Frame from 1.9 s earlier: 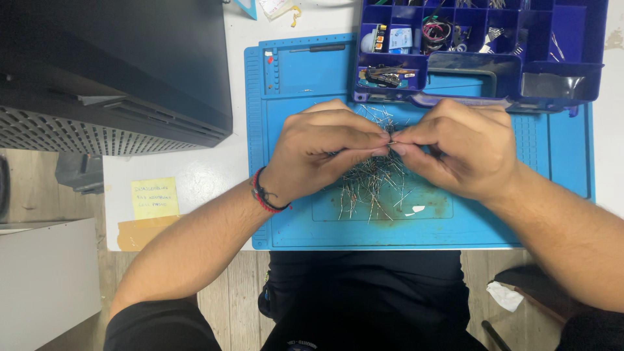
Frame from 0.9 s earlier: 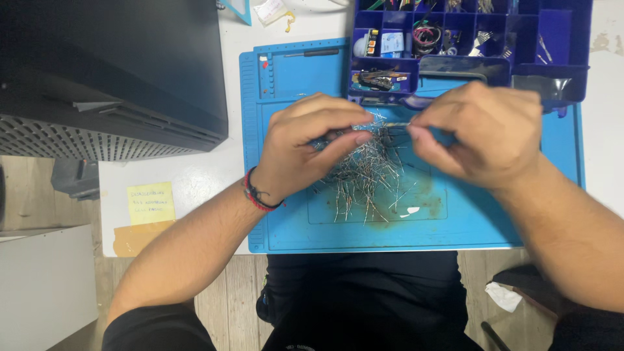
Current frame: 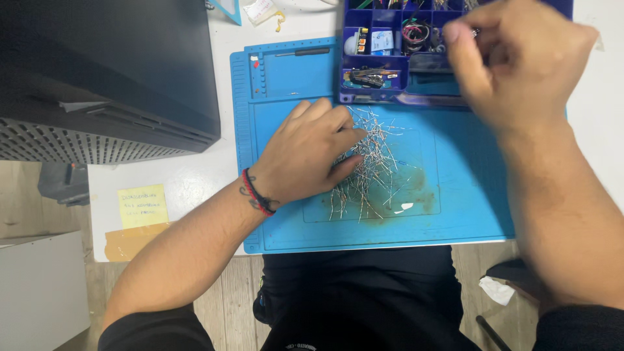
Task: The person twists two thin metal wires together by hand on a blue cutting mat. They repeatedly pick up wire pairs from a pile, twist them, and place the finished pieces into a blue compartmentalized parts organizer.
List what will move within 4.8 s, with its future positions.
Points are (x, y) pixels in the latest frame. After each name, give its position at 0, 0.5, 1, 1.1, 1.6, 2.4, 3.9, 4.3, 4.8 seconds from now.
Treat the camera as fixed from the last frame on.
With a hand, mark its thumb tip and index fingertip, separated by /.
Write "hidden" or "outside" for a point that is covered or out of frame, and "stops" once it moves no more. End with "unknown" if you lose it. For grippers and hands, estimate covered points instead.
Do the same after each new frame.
thin metal wire piece: hidden hidden hidden hidden hidden (363, 140) (365, 143) (368, 139) (377, 107)
left hand: (360, 159)/(363, 136) (355, 145)/(344, 155) (357, 147)/(350, 151) (355, 146)/(352, 150) (350, 148)/(356, 149) (346, 146)/(355, 138) (357, 139)/(356, 144) (357, 138)/(358, 141) (347, 113)/(351, 111)
right hand: (454, 24)/(463, 31) (386, 134)/(388, 128) (378, 163)/(380, 149) (377, 162)/(379, 150) (371, 156)/(379, 148) (375, 143)/(384, 142) (377, 137)/(383, 138) (378, 136)/(386, 138) (404, 102)/(412, 108)

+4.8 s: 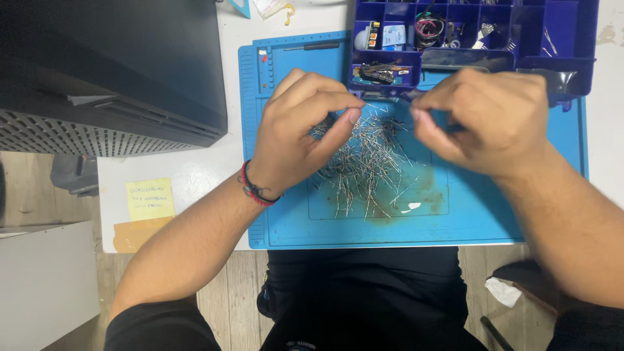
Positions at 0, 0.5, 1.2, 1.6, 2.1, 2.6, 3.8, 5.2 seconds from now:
left hand: (356, 110)/(360, 107) (367, 124)/(370, 116) (373, 146)/(374, 119) (374, 144)/(371, 111) (374, 138)/(374, 131) (372, 135)/(380, 131) (373, 137)/(377, 137) (381, 147)/(377, 143)
right hand: (416, 99)/(423, 105) outside/(590, 8) outside/(549, 17) (383, 130)/(384, 114) (388, 124)/(394, 124) (385, 133)/(389, 130) (385, 138)/(392, 135) (388, 137)/(389, 135)

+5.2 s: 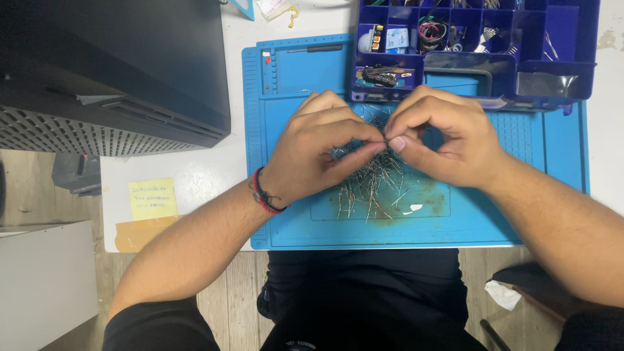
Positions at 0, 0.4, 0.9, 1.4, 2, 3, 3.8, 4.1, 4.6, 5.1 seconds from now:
left hand: (385, 149)/(380, 145) (383, 149)/(378, 145) (382, 147)/(380, 145) (382, 146)/(379, 145) (380, 145)/(381, 139) (373, 144)/(374, 144) (386, 152)/(384, 146) (380, 145)/(379, 143) (384, 148)/(380, 137) (375, 138)/(379, 136)

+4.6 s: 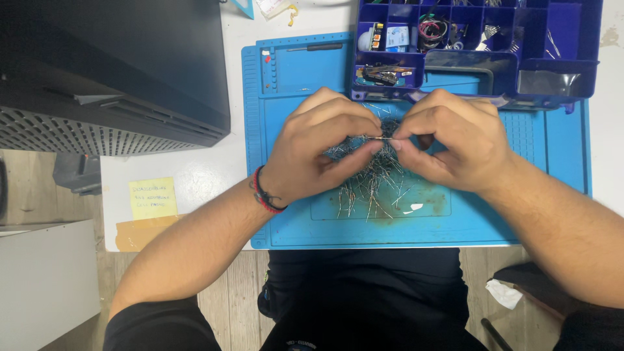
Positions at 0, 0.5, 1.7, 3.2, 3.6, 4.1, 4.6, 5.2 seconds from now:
left hand: (384, 147)/(380, 136) (375, 137)/(379, 134) (378, 130)/(367, 86) (322, 130)/(326, 125) (320, 144)/(320, 122) (330, 151)/(322, 156) (370, 170)/(359, 149) (379, 147)/(377, 136)
right hand: (391, 138)/(401, 135) (394, 129)/(405, 133) (473, 50)/(482, 55) (405, 138)/(430, 130) (383, 147)/(361, 128) (376, 149)/(380, 146) (393, 145)/(390, 150) (390, 143)/(398, 141)

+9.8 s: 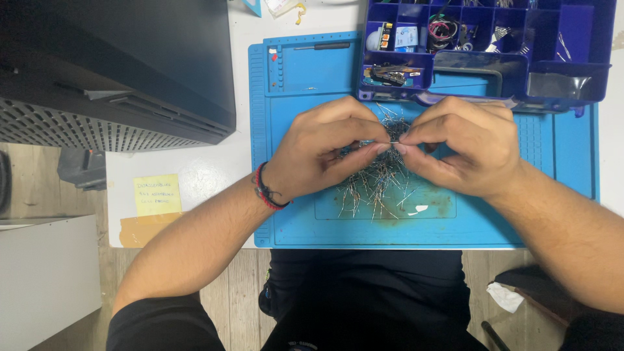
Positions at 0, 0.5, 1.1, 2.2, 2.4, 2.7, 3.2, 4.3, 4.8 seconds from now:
left hand: (383, 148)/(388, 144) (384, 146)/(386, 141) (383, 145)/(383, 143) (383, 145)/(384, 140) (384, 147)/(388, 142) (383, 145)/(387, 142) (384, 141)/(384, 141) (383, 137)/(380, 137) (374, 117)/(371, 94)
right hand: (395, 145)/(407, 142) (392, 145)/(405, 138) (394, 149)/(404, 143) (387, 157)/(400, 143) (391, 152)/(399, 142) (395, 143)/(398, 139) (405, 133)/(401, 133) (393, 140)/(395, 136) (471, 52)/(477, 70)

